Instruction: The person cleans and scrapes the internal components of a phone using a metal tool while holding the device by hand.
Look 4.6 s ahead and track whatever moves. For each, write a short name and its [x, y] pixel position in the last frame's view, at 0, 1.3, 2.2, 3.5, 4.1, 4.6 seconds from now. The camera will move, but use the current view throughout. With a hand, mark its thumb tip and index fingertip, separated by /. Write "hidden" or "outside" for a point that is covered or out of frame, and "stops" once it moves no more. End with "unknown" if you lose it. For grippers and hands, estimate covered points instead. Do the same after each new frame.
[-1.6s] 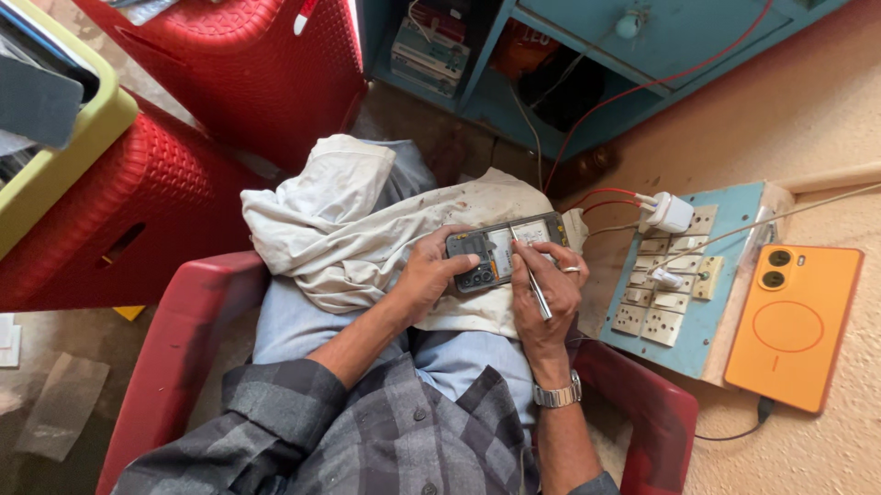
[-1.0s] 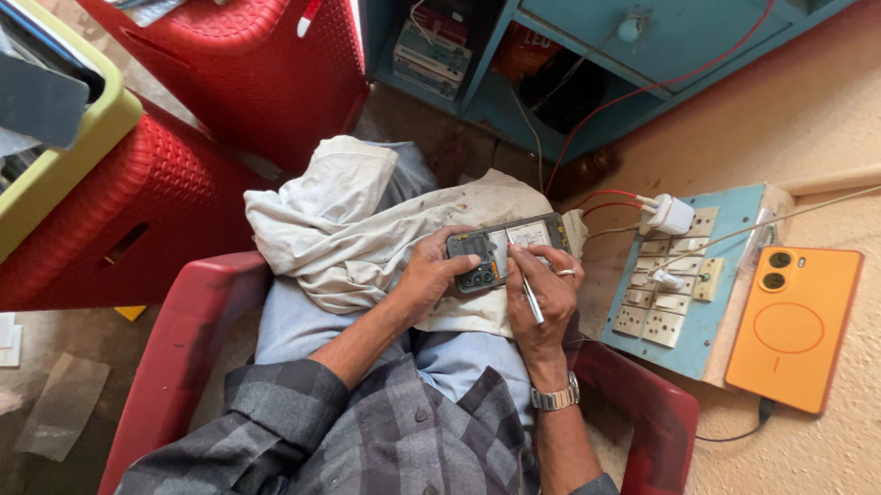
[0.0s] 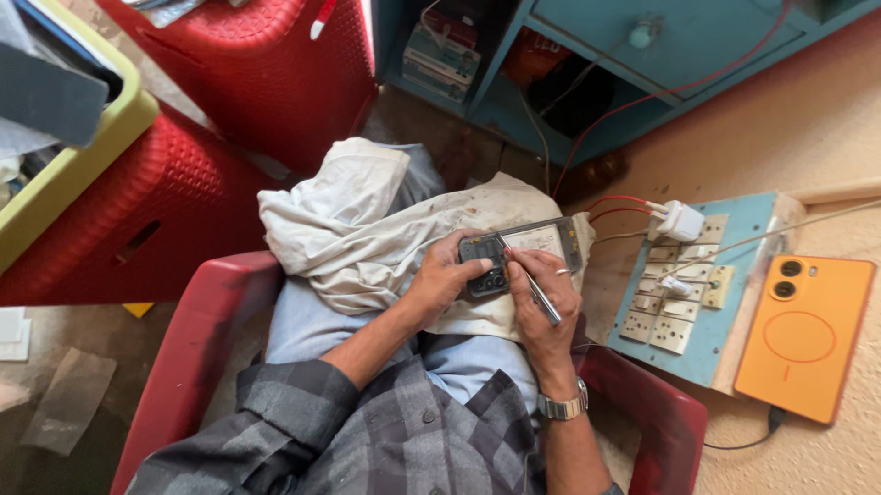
thin metal tool: [534, 286] [519, 287] [542, 280] [519, 288] [510, 287] [527, 287]
left hand: [489, 264]/[492, 238] [488, 261]/[490, 237] [490, 261]/[493, 237] [490, 260]/[486, 222] [484, 261]/[484, 223] [485, 265]/[476, 208]
right hand: [511, 266]/[514, 248] [500, 273]/[500, 252] [527, 259]/[530, 242] [498, 269]/[495, 252] [488, 273]/[485, 253] [498, 275]/[493, 254]

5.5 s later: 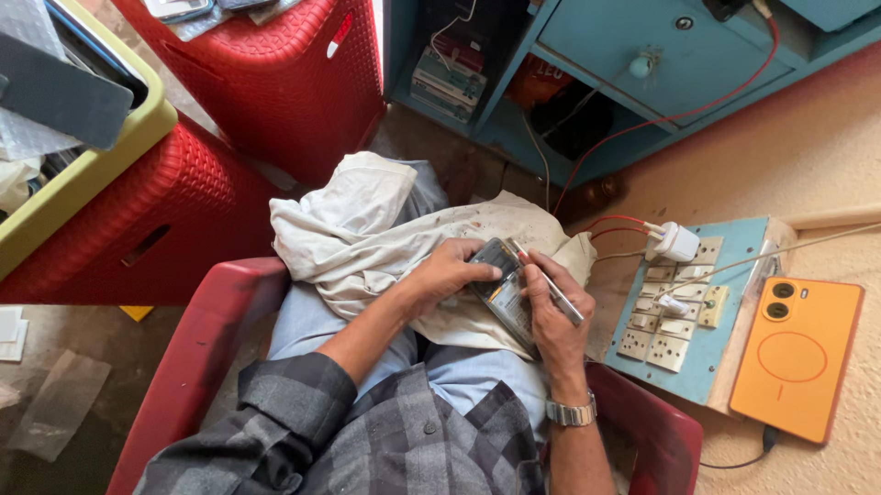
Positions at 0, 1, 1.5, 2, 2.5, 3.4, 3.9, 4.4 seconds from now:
thin metal tool: [549, 286] [535, 285] [537, 285] [525, 287] [521, 289] [553, 282] stops
right hand: [529, 270]/[531, 251] [513, 267]/[514, 252] [516, 268]/[516, 250] [503, 270]/[502, 253] [501, 273]/[500, 256] [535, 261]/[534, 244] stops

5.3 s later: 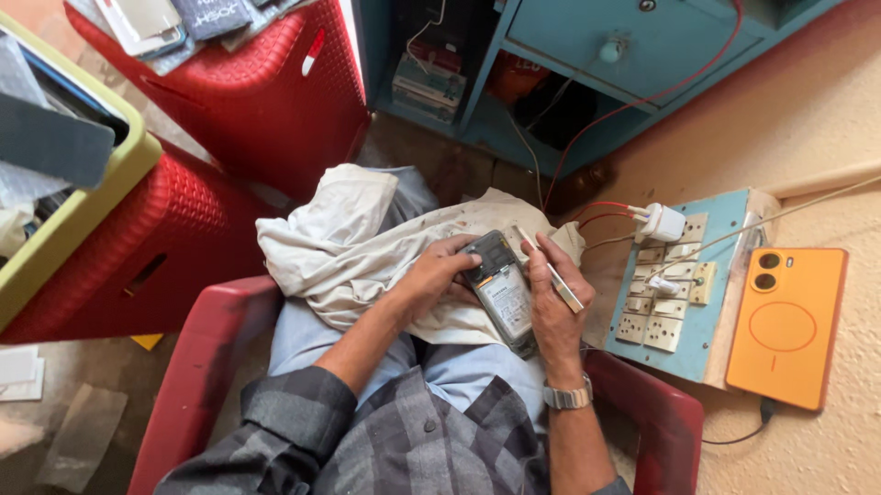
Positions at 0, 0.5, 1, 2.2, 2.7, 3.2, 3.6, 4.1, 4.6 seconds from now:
opened black smartphone: [502, 293] [518, 269] [521, 265] stops
thin metal tool: [552, 272] [524, 285] [501, 292] [502, 285] [499, 285] [509, 282] stops
left hand: [476, 259]/[490, 244] [484, 280]/[481, 245] [486, 279]/[484, 236] [485, 272]/[482, 232] [486, 273]/[481, 230] [484, 271]/[478, 233] stops
right hand: [535, 255]/[537, 235] [504, 268]/[506, 251] [482, 276]/[485, 254] [484, 269]/[486, 247] [479, 271]/[480, 248] [489, 266]/[490, 245] stops

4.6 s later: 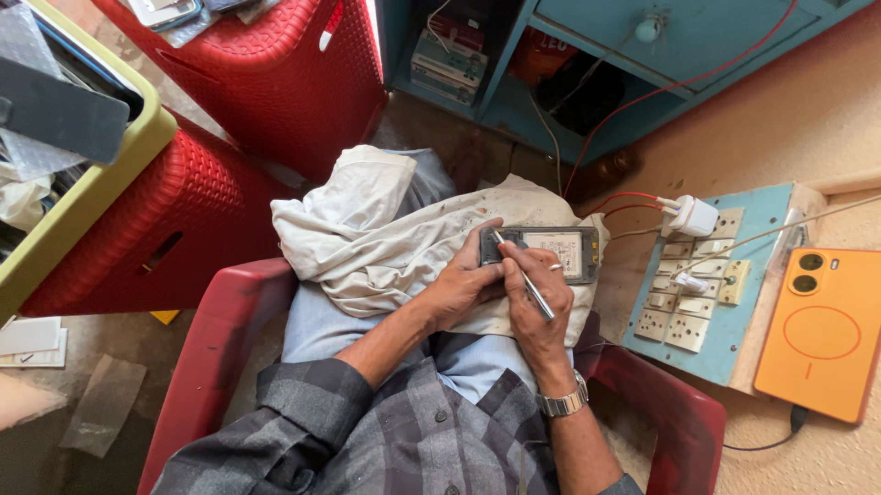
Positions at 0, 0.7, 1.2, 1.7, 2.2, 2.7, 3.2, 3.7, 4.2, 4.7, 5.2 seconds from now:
thin metal tool: [527, 279] [523, 280] [528, 283] [525, 285] [544, 282] [542, 282] [544, 282] [543, 283] [539, 286] [563, 286] [559, 285]
right hand: [507, 262]/[508, 242] [502, 266]/[503, 244] [507, 265]/[505, 245] [503, 269]/[500, 252] [526, 261]/[529, 246] [523, 261]/[524, 245] [525, 260]/[526, 244] [524, 263]/[525, 246] [518, 265]/[519, 249] [546, 258]/[547, 244] [542, 261]/[545, 244]

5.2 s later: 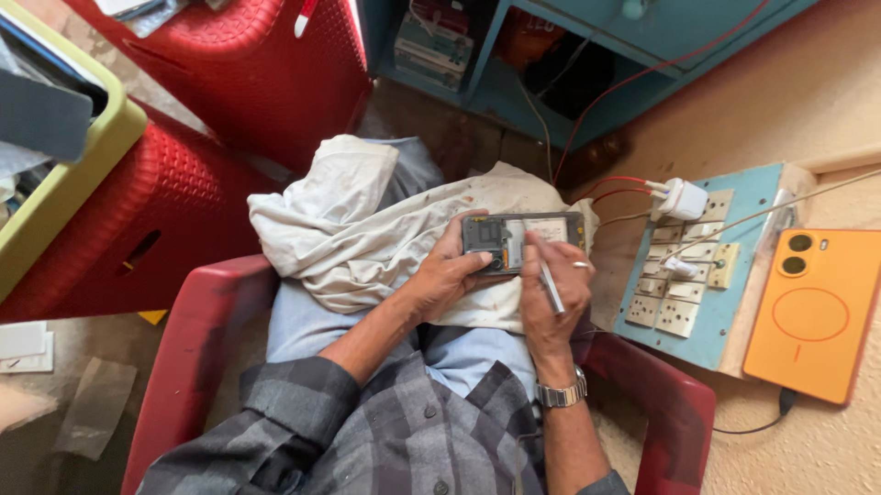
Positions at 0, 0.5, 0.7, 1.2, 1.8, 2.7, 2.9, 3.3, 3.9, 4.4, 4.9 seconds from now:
opened black smartphone: [523, 243] [522, 245] [519, 246] [516, 245] [517, 246] [515, 245] [517, 246] [514, 293] [507, 254] stops
thin metal tool: [546, 275] [547, 276] [575, 274] [571, 278] [569, 275] [566, 279] [582, 273] [589, 266] [565, 242] [556, 249] [541, 253]
left hand: [489, 259]/[489, 215] [488, 260]/[489, 216] [486, 259]/[486, 215] [484, 258]/[484, 213] [484, 258]/[484, 214] [483, 258]/[484, 215] [483, 265]/[482, 220] [499, 279]/[504, 257] [500, 253]/[495, 220] [491, 224]/[498, 214] [494, 225]/[500, 216]
right hand: [529, 251]/[531, 234] [532, 256]/[536, 239] [565, 248]/[575, 230] [558, 250]/[564, 238] [549, 251]/[552, 237] [547, 256]/[556, 239] [579, 249]/[585, 235] [575, 248]/[574, 229] [547, 222]/[545, 200] [538, 230]/[539, 211] [522, 234]/[522, 217]

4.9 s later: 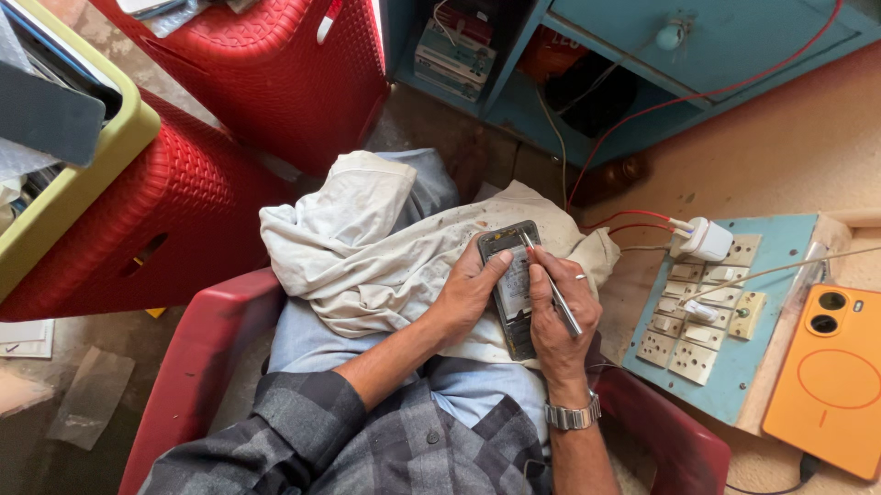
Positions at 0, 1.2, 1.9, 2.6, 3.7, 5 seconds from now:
right hand: [534, 267]/[536, 249] [535, 265]/[535, 246] [534, 264]/[534, 246] [525, 264]/[528, 244] [515, 269]/[518, 247] [528, 261]/[532, 241]

